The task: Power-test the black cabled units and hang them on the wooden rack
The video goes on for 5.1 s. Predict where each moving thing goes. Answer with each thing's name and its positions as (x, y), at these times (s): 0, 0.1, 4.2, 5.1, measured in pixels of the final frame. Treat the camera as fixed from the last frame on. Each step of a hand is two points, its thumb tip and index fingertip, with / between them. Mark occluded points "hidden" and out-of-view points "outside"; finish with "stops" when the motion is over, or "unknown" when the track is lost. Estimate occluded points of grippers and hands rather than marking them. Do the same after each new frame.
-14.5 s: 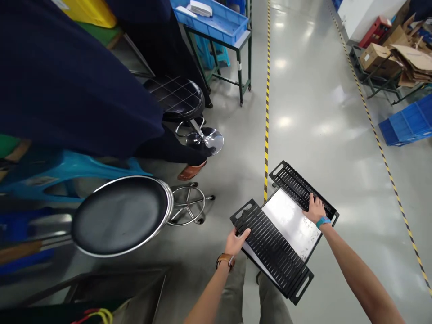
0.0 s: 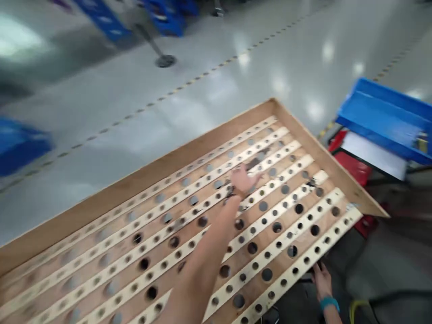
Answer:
perforated wooden rack: (203, 229) (210, 215) outside outside
left hand: (262, 173)/(248, 170) (262, 172)/(248, 169) outside outside

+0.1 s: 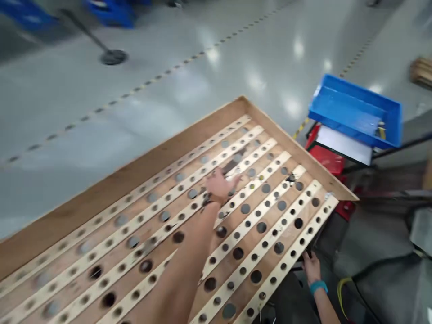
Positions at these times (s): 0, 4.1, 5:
perforated wooden rack: (186, 229) outside outside
left hand: (242, 175)/(227, 173) outside outside
right hand: (307, 249)/(307, 255) outside outside

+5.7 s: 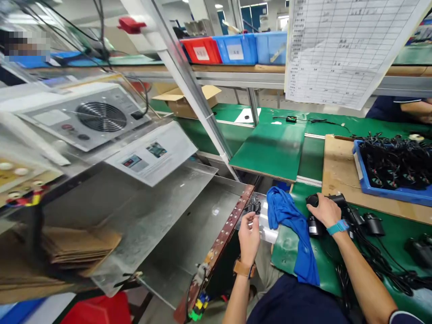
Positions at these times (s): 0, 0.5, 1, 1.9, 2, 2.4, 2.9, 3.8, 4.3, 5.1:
black cylindrical unit with cable: (317, 203) (312, 234) (255, 217) (144, 271) (141, 274) (155, 267) (165, 261) (155, 277) (150, 249) (146, 250)
left hand: (258, 217)/(257, 214) (284, 236)/(288, 228) (256, 215)/(255, 211) (154, 264)/(159, 263) (152, 265)/(158, 264) (159, 255)/(163, 259) (177, 248)/(172, 260) unknown
right hand: (311, 204)/(318, 199) (313, 230)/(303, 215) (257, 211)/(260, 199) (175, 259)/(156, 247) (174, 261)/(154, 249) (178, 260)/(157, 251) (159, 263)/(167, 244) (178, 266)/(168, 259) (170, 232)/(164, 229) (183, 231)/(181, 229)

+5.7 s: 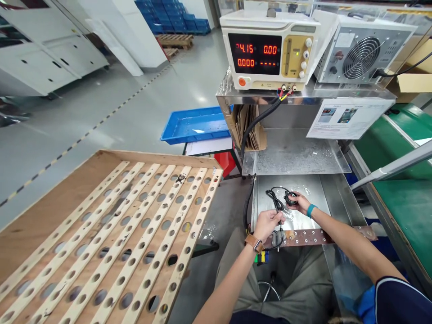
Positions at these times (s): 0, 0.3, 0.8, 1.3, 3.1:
left hand: (285, 213)/(284, 219) (288, 215)/(285, 223) (288, 217)/(285, 227) (287, 218)/(283, 227) (289, 201)/(289, 200)

